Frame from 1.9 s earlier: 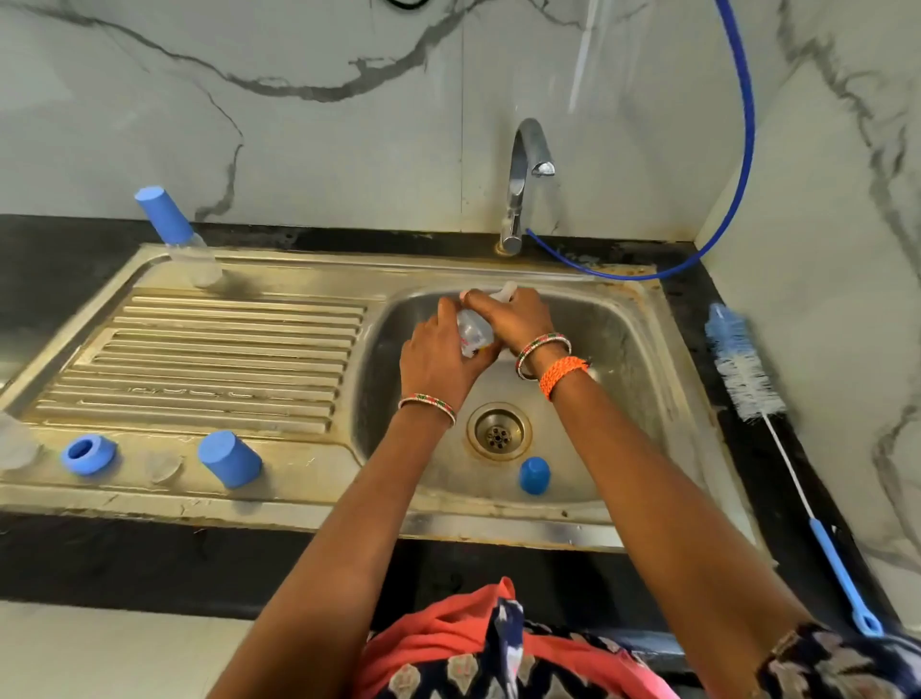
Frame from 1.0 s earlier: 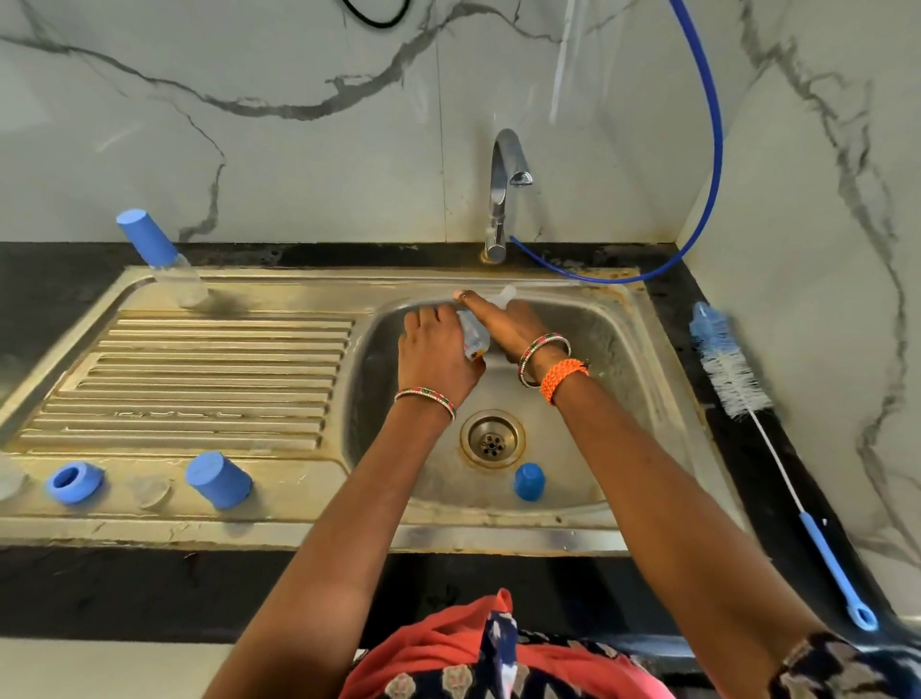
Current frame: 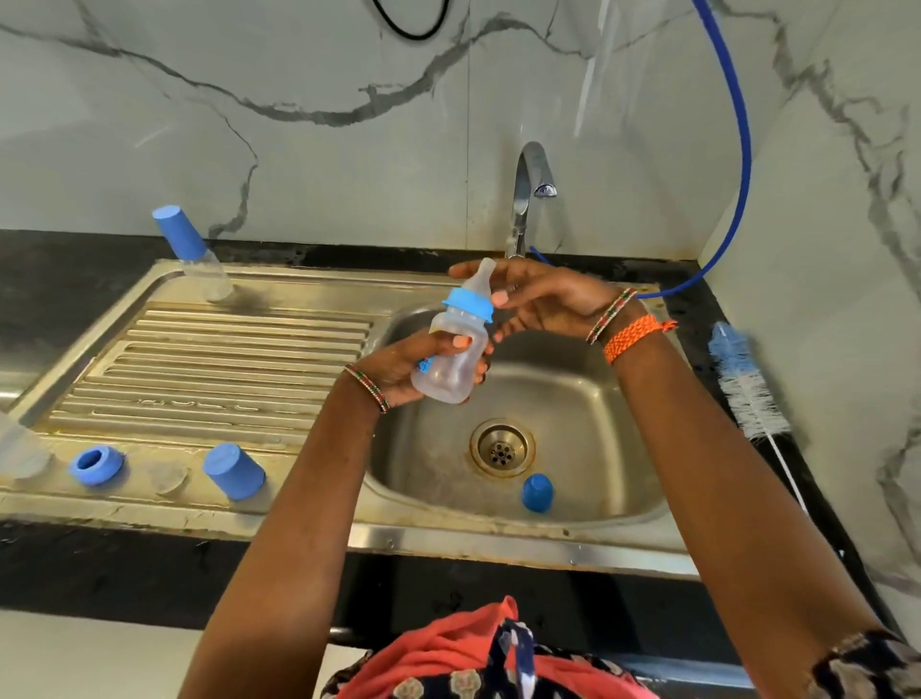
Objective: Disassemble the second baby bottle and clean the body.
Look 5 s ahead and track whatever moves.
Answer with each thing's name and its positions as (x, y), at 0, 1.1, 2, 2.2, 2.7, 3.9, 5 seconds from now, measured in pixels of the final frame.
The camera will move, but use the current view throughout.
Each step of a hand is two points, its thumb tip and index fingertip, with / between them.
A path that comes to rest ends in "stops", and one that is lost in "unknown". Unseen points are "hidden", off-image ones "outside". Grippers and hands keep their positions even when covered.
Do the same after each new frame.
small clear baby bottle body: (450, 357) (454, 366) (422, 433) stops
light blue bottle screw ring: (469, 304) (486, 304) hidden hidden (437, 288) (514, 212) (515, 153)
clear silicone bottle nipple: (482, 275) hidden hidden hidden (461, 262) hidden hidden
left hand: (468, 345)/(487, 339) (481, 356)/(487, 355) (371, 385)/(366, 365) (377, 385)/(375, 368) (422, 280)/(453, 285) (505, 208)/(522, 179) (518, 137)/(518, 131)
right hand: (487, 299)/(454, 279) (490, 290)/(474, 293) (412, 444)/(417, 416) (410, 436)/(437, 391) (433, 266)/(430, 268) (535, 222)/(531, 229) (535, 152)/(531, 138)

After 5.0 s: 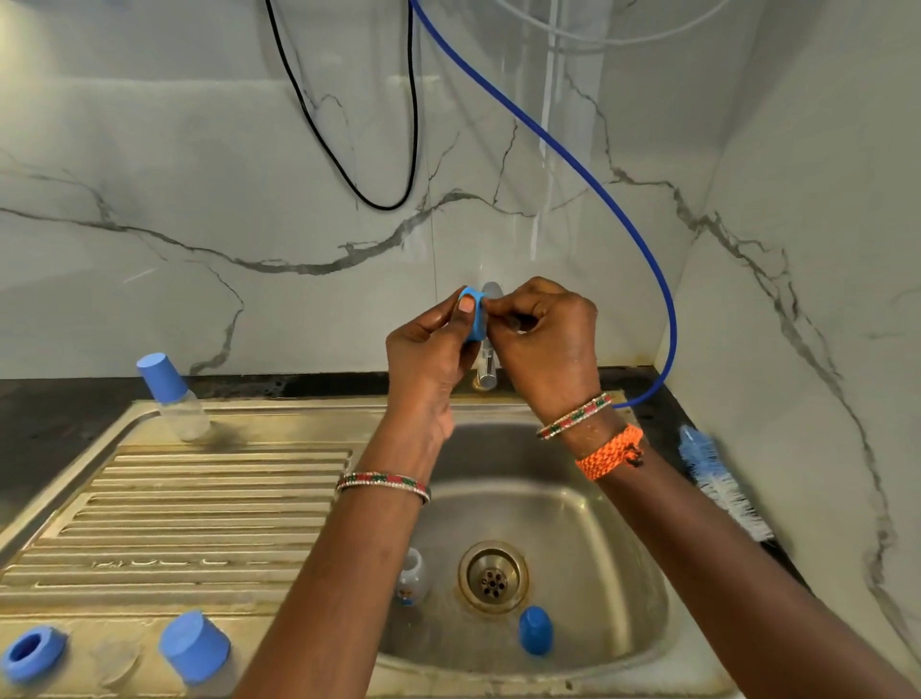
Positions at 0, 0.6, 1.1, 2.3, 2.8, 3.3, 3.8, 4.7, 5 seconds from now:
light blue bottle screw ring: (472, 313) (460, 314) (466, 335) (475, 334) (455, 341) (437, 343) (443, 342) (429, 476) (454, 530)
clear silicone bottle nipple: hidden (480, 312) (494, 318) hidden hidden hidden (425, 339) (410, 476) (426, 507)
left hand: (473, 302)/(473, 295) (460, 298)/(467, 292) (464, 333)/(475, 316) (476, 339)/(474, 306) (462, 354)/(457, 317) (444, 367)/(436, 317) (452, 361)/(443, 312) (407, 473)/(415, 466) (416, 505)/(419, 509)
right hand: (489, 311)/(484, 300) (489, 324)/(471, 293) (479, 313)/(482, 317) (487, 344)/(488, 325) (478, 337)/(482, 321) (459, 340)/(452, 322) (457, 338)/(460, 328) (422, 463)/(426, 456) (444, 513)/(441, 514)

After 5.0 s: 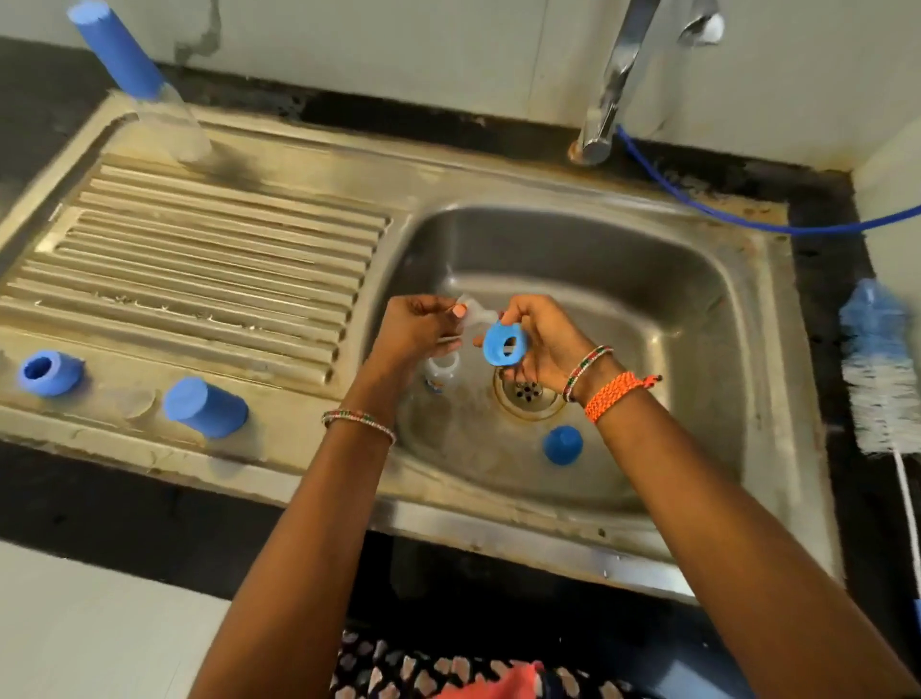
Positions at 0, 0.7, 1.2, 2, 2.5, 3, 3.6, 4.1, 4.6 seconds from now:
small clear baby bottle body: (442, 370) (442, 370) (442, 370) (442, 370) (483, 351) (538, 325) (787, 476) (676, 353) (626, 358)
light blue bottle screw ring: (504, 344) hidden hidden (524, 319) stops
blue and white bottle brush: (895, 447) (895, 447) (895, 447) (895, 447) (895, 447) (895, 447) (894, 476) outside (757, 452)
left hand: (464, 309)/(468, 315) (440, 326)/(443, 307) (450, 295)/(465, 288) (459, 301)/(472, 291) (412, 320)/(429, 306) (527, 292)/(552, 317) (815, 455)/(804, 501) (698, 319)/(710, 372) (624, 329)/(632, 359)
right hand: (498, 328)/(494, 329) (477, 327)/(487, 330) (530, 319)/(537, 312) (522, 322)/(517, 316) (432, 372)/(435, 338) (555, 328)/(560, 325) (906, 593)/outside (911, 543)/(911, 527) (810, 564)/(784, 575)

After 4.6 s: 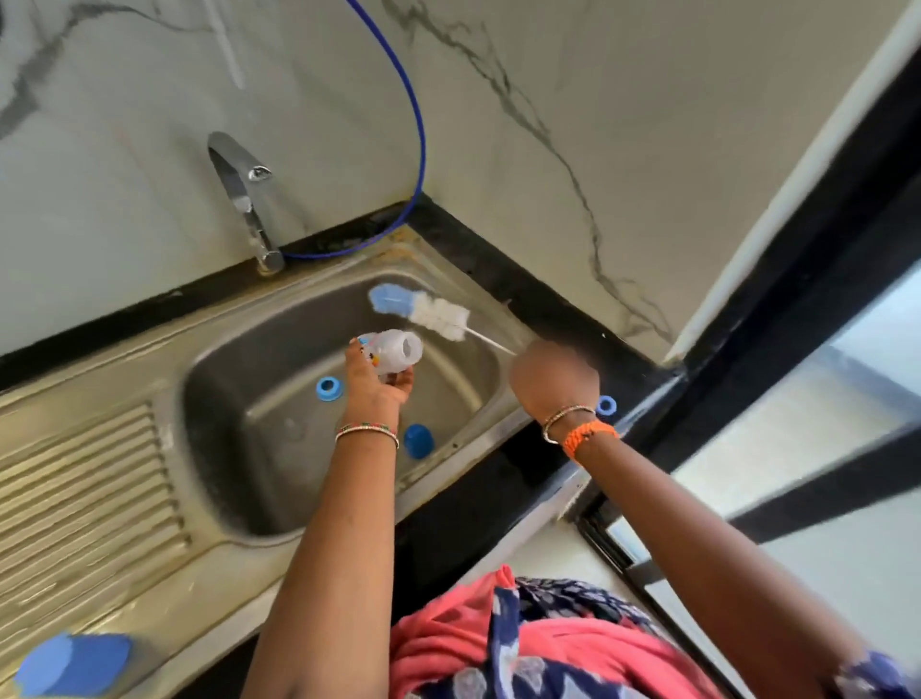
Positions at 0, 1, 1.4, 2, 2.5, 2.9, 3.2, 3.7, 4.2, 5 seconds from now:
small clear baby bottle body: (390, 350) (65, 377) (31, 389) (71, 372) (152, 320) (115, 353) (132, 373) (117, 406) (97, 403) (132, 412)
blue and white bottle brush: (479, 336) (290, 288) (293, 288) (320, 300) (330, 296) (303, 354) (294, 295) (300, 372) (279, 349) (292, 330)
left hand: (365, 331)/(385, 344) outside/(52, 376) outside/(16, 387) (1, 365)/(57, 364) (96, 305)/(132, 307) (55, 356)/(98, 335) (45, 376)/(91, 355) (53, 414)/(93, 385) (13, 433)/(80, 377) (62, 419)/(127, 402)
right hand: (526, 357)/(529, 374) (374, 269)/(347, 259) (383, 260)/(347, 244) (388, 275)/(353, 262) (398, 278)/(366, 267) (365, 349)/(344, 366) (346, 268)/(350, 274) (355, 352)/(359, 362) (351, 327)/(360, 328) (348, 272)/(358, 291)

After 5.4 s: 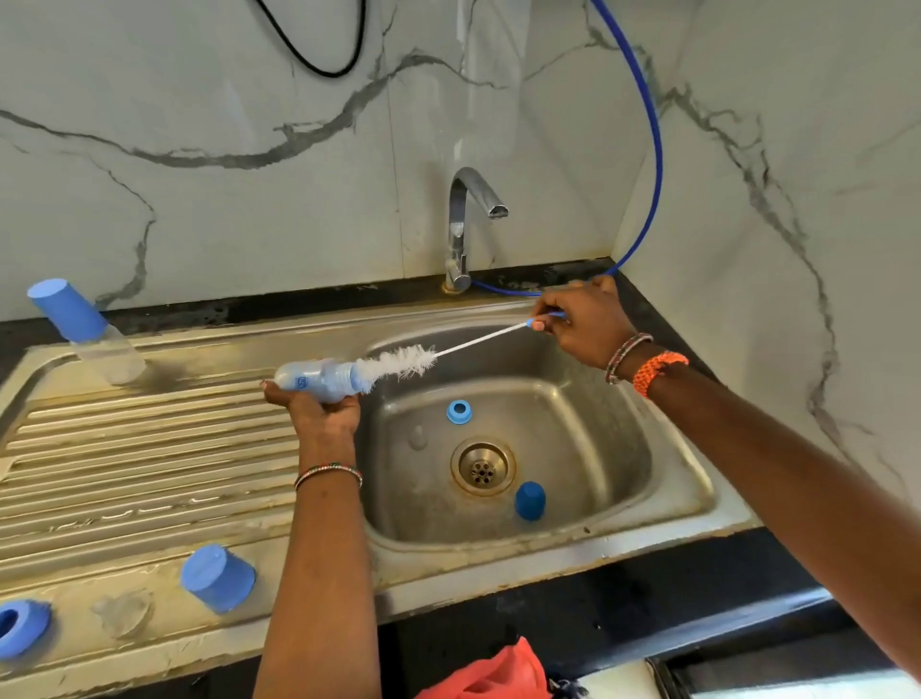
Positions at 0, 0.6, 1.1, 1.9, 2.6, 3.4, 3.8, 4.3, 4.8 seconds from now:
small clear baby bottle body: (317, 379) (314, 387) (279, 401) (294, 383) (292, 396) (300, 390) (324, 383) stops
blue and white bottle brush: (452, 349) (447, 360) (419, 360) (441, 376) (437, 376) (446, 379) (464, 365) (451, 378) (453, 383)
left hand: (286, 370)/(316, 373) (275, 388)/(312, 375) (248, 417)/(275, 387) (255, 378)/(278, 366) (255, 400)/(270, 378) (253, 390)/(290, 366) (266, 379)/(316, 363) (300, 372)/(314, 361) (305, 360)/(313, 365)
right hand: (533, 319)/(533, 318) (535, 356)/(542, 352) (515, 346)/(516, 354) (520, 371)/(529, 395) (513, 372)/(524, 369) (522, 383)/(526, 384) (550, 353)/(553, 349) (539, 378)/(535, 388) (538, 385)/(537, 406)

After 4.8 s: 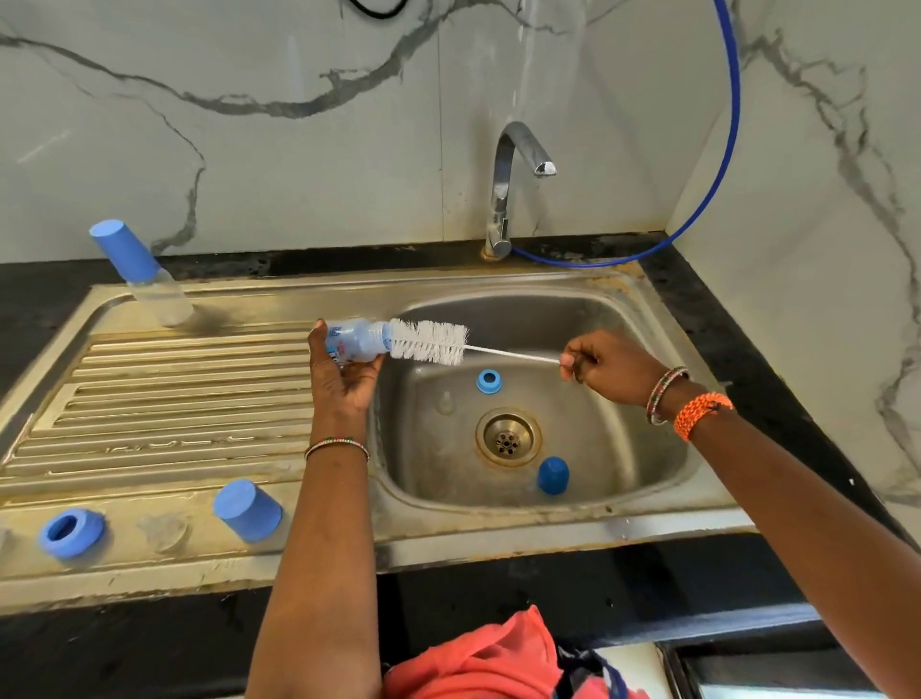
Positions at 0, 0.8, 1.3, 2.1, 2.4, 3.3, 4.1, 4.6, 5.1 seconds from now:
small clear baby bottle body: (355, 340) (353, 348) (372, 332) (338, 322) (350, 336) (335, 321) (357, 353) (374, 347) (367, 334)
blue and white bottle brush: (482, 349) (475, 325) (506, 335) (467, 334) (474, 322) (475, 327) (495, 340) (506, 324) (523, 343)
left hand: (336, 312)/(345, 321) (330, 330)/(353, 333) (352, 309)/(368, 316) (302, 310)/(338, 312) (310, 320)/(347, 323) (307, 305)/(330, 303) (326, 316)/(348, 325) (359, 322)/(382, 334) (355, 315)/(350, 325)
right hand: (571, 358)/(567, 379) (589, 317)/(592, 307) (610, 337)/(605, 348) (567, 339)/(571, 369) (571, 325)/(589, 328) (568, 341)/(578, 352) (601, 330)/(593, 323) (616, 315)/(607, 306) (602, 354)/(608, 385)

